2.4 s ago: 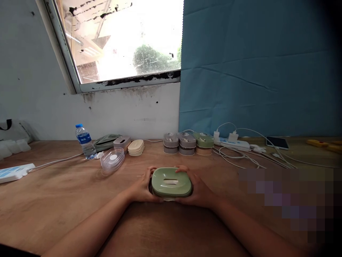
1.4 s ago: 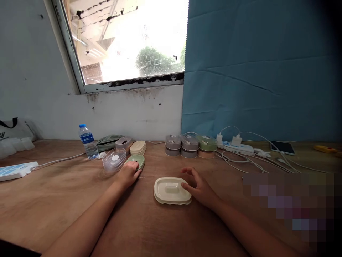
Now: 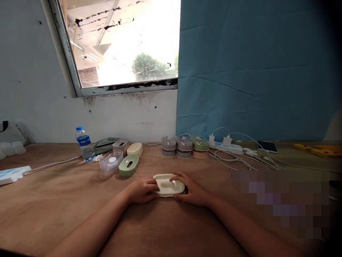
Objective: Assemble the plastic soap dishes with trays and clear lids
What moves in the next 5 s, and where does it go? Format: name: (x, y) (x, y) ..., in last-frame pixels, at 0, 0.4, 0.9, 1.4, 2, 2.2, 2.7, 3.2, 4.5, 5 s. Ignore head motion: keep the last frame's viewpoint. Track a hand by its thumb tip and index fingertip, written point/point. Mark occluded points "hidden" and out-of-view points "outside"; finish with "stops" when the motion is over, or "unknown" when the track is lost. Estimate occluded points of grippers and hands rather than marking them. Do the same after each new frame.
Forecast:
cream soap dish base: (168, 185) (165, 182) (164, 182) (163, 182) (165, 183) (164, 184) (166, 185) (163, 179) (165, 174) (165, 174)
clear lid with round sticker: (168, 139) (168, 139) (168, 139) (168, 139) (163, 140) (161, 143) (179, 171) (185, 168) (184, 185) (185, 189)
gray slotted soap dish tray: (168, 145) (168, 145) (168, 145) (168, 145) (163, 144) (161, 147) (179, 177) (185, 174) (184, 192) (185, 195)
left hand: (159, 196)/(160, 193) (159, 195)/(159, 193) (158, 196)/(159, 192) (158, 195)/(158, 192) (157, 198)/(159, 193) (153, 197)/(159, 192) (157, 196)/(162, 193) (158, 193)/(162, 189) (175, 205)/(167, 168) (177, 215)/(167, 172)
right hand: (177, 198)/(171, 183) (178, 189)/(173, 184) (178, 186)/(174, 185) (172, 158)/(165, 151) (171, 150)/(161, 142) (173, 153)/(163, 145) (198, 187)/(183, 175) (200, 187)/(188, 177) (196, 206)/(185, 175) (200, 209)/(185, 180)

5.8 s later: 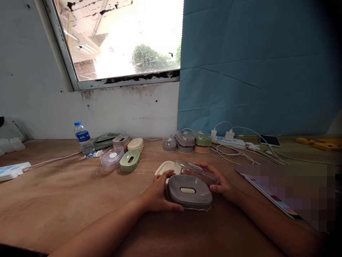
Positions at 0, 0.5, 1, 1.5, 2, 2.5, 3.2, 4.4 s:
cream soap dish base: (167, 169) (170, 168) (139, 137) (136, 141) (140, 141) (136, 142) stops
clear lid with round sticker: (196, 170) (193, 183) (194, 183) (196, 171) (197, 167) (196, 171) (113, 153) (113, 154)
left hand: (180, 212)/(174, 172) (166, 184)/(171, 176) (139, 142)/(140, 139) (135, 145)/(136, 141) (148, 145)/(149, 140) (179, 181)/(183, 181) (112, 157)/(113, 157) (177, 204)/(181, 194)
right hand: (211, 186)/(196, 164) (212, 199)/(194, 170) (214, 205)/(194, 172) (212, 192)/(197, 165) (210, 182)/(197, 162) (210, 164)/(206, 163) (200, 174)/(200, 176) (204, 203)/(194, 165)

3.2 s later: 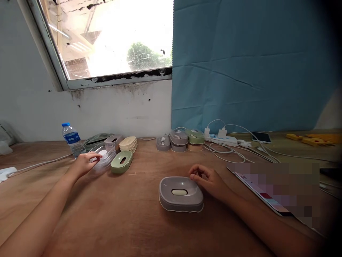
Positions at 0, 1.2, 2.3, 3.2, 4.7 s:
gray slotted soap dish tray: (181, 194) (180, 188) (156, 164) (145, 145) (142, 146)
cream soap dish base: (181, 202) (181, 196) (182, 183) stops
left hand: (101, 160)/(103, 159) (165, 206)/(170, 196) (152, 177)/(154, 171) (147, 151)/(147, 150) (169, 148)/(165, 140)
right hand: (190, 174)/(191, 176) (193, 204)/(184, 165) (192, 199)/(185, 178) (189, 203)/(194, 193) (204, 197)/(194, 193)

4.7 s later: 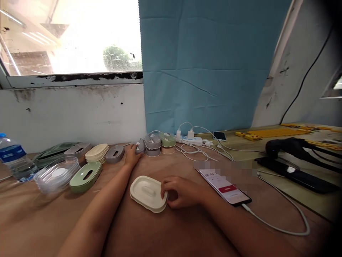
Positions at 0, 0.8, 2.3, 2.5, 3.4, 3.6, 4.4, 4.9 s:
cream soap dish base: (149, 193) (127, 154) stops
clear lid with round sticker: (138, 145) (68, 166) (127, 197) (140, 172) (106, 177) (107, 175) stops
gray slotted soap dish tray: (138, 150) (82, 162) (132, 210) (133, 207) (133, 207) (133, 207) (137, 193) (119, 177)
cream soap dish base: hidden hidden (134, 220) (134, 217) (134, 217) (134, 217) (141, 202) (141, 196)
left hand: (142, 153)/(138, 145) (71, 175)/(66, 165) (111, 243)/(118, 186) (111, 217)/(116, 194) (107, 188)/(115, 181) (108, 184)/(115, 178) (121, 224)/(129, 204) (101, 192)/(104, 181)
right hand: (171, 202)/(163, 201) (130, 162)/(131, 160) (144, 207)/(139, 176) (150, 177)/(147, 167) (150, 172)/(147, 176) (144, 177)/(141, 178) (149, 203)/(144, 170) (152, 202)/(145, 167)

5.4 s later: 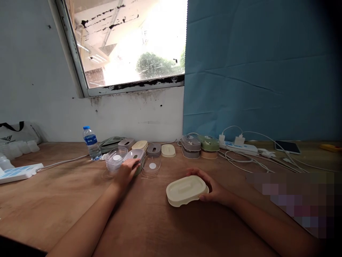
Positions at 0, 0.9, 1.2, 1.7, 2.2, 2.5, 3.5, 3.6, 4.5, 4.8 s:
cream soap dish base: (186, 191) (187, 191) (187, 191) (187, 190) (187, 191) (187, 191) (190, 190) (188, 189) (170, 145) (170, 148)
left hand: (140, 165)/(143, 161) (138, 167)/(141, 163) (138, 167)/(142, 163) (138, 168)/(143, 164) (138, 167)/(141, 163) (138, 168)/(142, 164) (176, 209)/(182, 202) (177, 209)/(181, 201) (176, 151)/(175, 149) (174, 153)/(173, 151)
right hand: (202, 198)/(189, 172) (202, 197)/(189, 174) (203, 197)/(190, 176) (203, 197)/(190, 176) (203, 197)/(190, 176) (203, 197)/(190, 177) (205, 184)/(194, 175) (201, 179)/(190, 169) (195, 178)/(196, 177) (195, 178)/(195, 178)

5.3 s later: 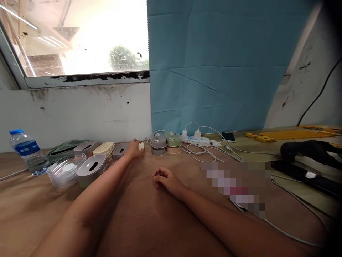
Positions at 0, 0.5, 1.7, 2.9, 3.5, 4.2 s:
clear lid with round sticker: (158, 137) (160, 138) (141, 191) (124, 170) (114, 167) (113, 169)
gray slotted soap dish tray: (158, 143) (160, 143) (140, 205) (143, 198) (143, 198) (145, 195)
left hand: (143, 149)/(143, 143) (162, 147)/(158, 136) (117, 219)/(128, 185) (116, 190)/(125, 184) (113, 175)/(119, 173) (111, 183)/(118, 177)
right hand: (154, 178)/(155, 177) (154, 177)/(155, 177) (155, 203)/(146, 174) (158, 165)/(158, 163) (157, 171)/(159, 170) (156, 210)/(146, 177)

